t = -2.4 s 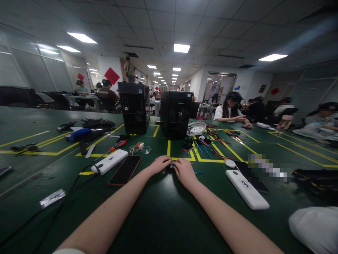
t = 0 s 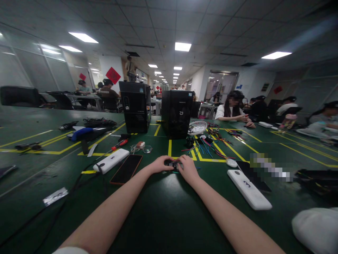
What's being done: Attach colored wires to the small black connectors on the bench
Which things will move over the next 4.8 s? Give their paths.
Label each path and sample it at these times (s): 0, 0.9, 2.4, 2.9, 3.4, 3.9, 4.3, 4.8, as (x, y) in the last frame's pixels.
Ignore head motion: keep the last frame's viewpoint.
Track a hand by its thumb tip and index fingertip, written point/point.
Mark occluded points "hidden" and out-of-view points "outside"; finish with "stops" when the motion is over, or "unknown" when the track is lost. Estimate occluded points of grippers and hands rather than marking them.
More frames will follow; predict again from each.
left hand: (173, 169)/(174, 161) (174, 169)/(176, 162) (171, 157)/(175, 162) (174, 163)/(175, 161) (174, 168)/(175, 161) stops

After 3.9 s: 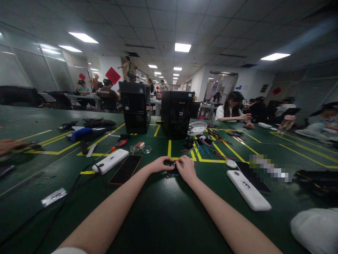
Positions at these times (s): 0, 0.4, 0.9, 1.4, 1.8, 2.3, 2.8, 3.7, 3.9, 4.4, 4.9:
small black connector with colored wires: (174, 167) (171, 165) (172, 165) (171, 164) (169, 164) (169, 162) (173, 165) (215, 161) stops
left hand: (173, 169)/(175, 162) (173, 169)/(175, 163) (173, 169)/(175, 162) (173, 167)/(174, 160) (173, 166)/(174, 160) (172, 164)/(173, 158) (172, 166)/(174, 154) (173, 165)/(175, 159) stops
right hand: (177, 161)/(177, 163) (175, 162)/(175, 162) (176, 160)/(175, 161) (176, 170)/(175, 170) (172, 177)/(169, 175) (174, 172)/(173, 170) (176, 170)/(176, 163) (216, 161)/(219, 160) (215, 158)/(220, 159) (221, 156)/(221, 156) (217, 158)/(216, 157)

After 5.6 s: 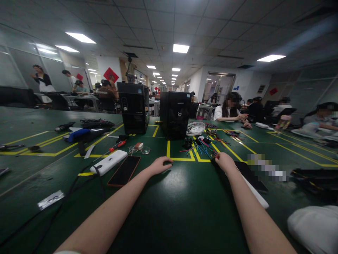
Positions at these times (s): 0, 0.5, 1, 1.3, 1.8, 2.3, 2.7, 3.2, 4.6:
right hand: (216, 158)/(216, 160) (225, 157)/(223, 157) (227, 163)/(224, 162) (224, 162)/(221, 160) (223, 162)/(220, 160) (224, 162)/(221, 159) (224, 162)/(221, 161) (224, 157)/(223, 157) (221, 158)/(219, 157)

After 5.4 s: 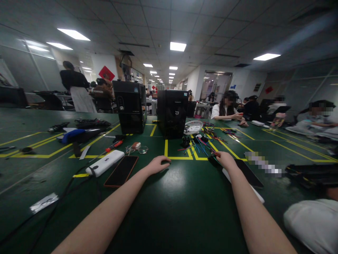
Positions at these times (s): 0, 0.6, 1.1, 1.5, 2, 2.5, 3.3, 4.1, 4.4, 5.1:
small black connector with colored wires: (213, 160) (217, 159) (213, 159) (212, 159) (215, 160) (215, 161) (194, 158) (167, 164) stops
left hand: (169, 165)/(171, 162) (170, 164)/(172, 162) (170, 164)/(171, 162) (170, 164)/(171, 162) (170, 165)/(172, 162) (170, 164)/(172, 162) (170, 164)/(171, 161) (165, 156)/(168, 153) stops
right hand: (218, 157)/(214, 155) (216, 153)/(215, 154) (215, 156)/(213, 155) (213, 158)/(212, 157) (224, 159)/(219, 158) (223, 159)/(218, 158) (196, 160)/(196, 160) (170, 171)/(167, 161) (169, 170)/(167, 162) (170, 165)/(169, 163)

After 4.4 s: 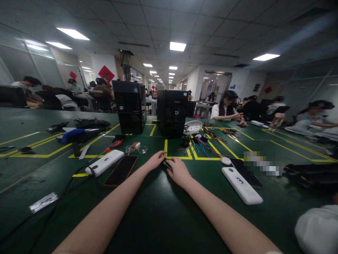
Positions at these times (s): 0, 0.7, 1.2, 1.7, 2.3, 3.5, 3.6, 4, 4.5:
left hand: (165, 156)/(168, 153) (166, 157)/(167, 154) (168, 160)/(170, 158) (169, 167)/(171, 159) stops
right hand: (168, 170)/(166, 161) (169, 164)/(168, 163) (173, 164)/(170, 160) (172, 165)/(169, 162) (170, 161)/(168, 161) (174, 160)/(172, 158) stops

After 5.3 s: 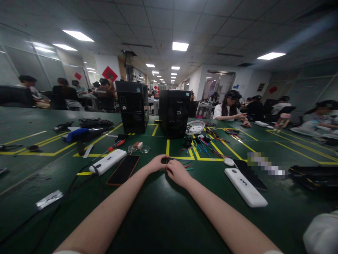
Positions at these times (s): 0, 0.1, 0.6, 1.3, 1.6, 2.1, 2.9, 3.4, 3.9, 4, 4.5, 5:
small black connector with colored wires: (166, 161) (166, 161) (170, 162) (168, 161) (165, 160) (169, 160) (177, 163) (214, 162) (214, 161) (215, 163) stops
right hand: (168, 169)/(167, 170) (168, 168)/(167, 169) (176, 161)/(174, 160) (174, 161)/(172, 161) (170, 168)/(168, 167) (173, 173)/(172, 171) (180, 163)/(181, 160) (214, 162)/(215, 162) (212, 158)/(215, 159) (215, 155)/(220, 157) (218, 158)/(217, 156) (220, 160)/(217, 158)

